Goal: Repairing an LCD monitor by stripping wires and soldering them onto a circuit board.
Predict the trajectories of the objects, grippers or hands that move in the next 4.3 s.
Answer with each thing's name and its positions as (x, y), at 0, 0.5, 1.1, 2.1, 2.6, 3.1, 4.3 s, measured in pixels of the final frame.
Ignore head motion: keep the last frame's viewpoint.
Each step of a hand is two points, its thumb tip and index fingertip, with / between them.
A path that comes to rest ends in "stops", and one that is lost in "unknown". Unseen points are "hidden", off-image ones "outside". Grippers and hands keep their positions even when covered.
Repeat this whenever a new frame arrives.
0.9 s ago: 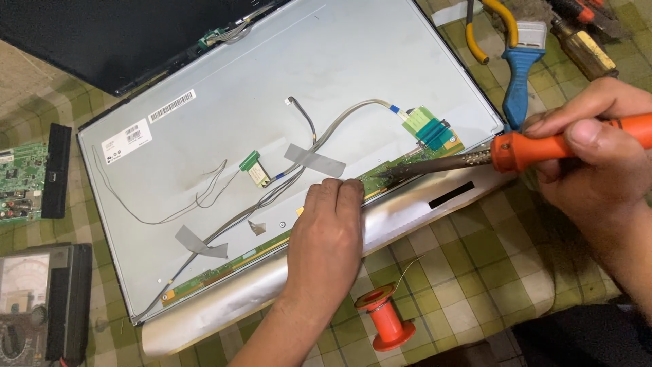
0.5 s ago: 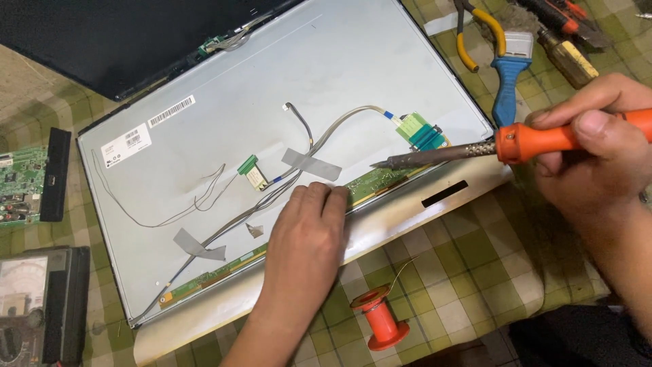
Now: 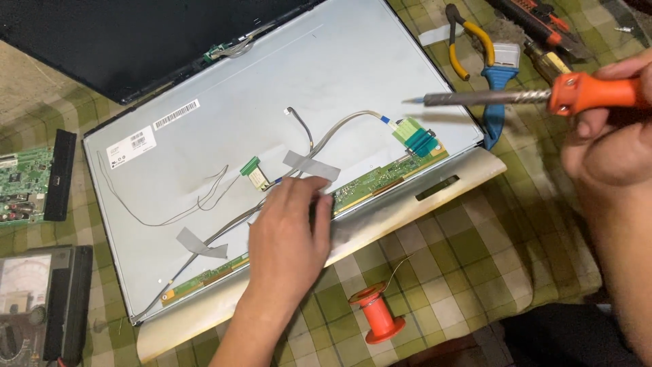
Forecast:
orange-handled soldering iron: (573, 95) (586, 80) (565, 76) (562, 81) hidden outside (517, 120)
red spool of solder wire: (377, 313) (377, 313) (377, 313) (377, 313) (384, 322) (315, 219) (349, 192)
left hand: (323, 199)/(325, 190) (360, 201)/(364, 195) (359, 188)/(372, 183) (378, 238)/(368, 212) (415, 318)/(378, 280) (331, 199)/(329, 199) (358, 168)/(356, 168)
right hand: outside/(611, 80) outside/(621, 69) (647, 52)/(620, 66) (637, 62)/(603, 71) unknown

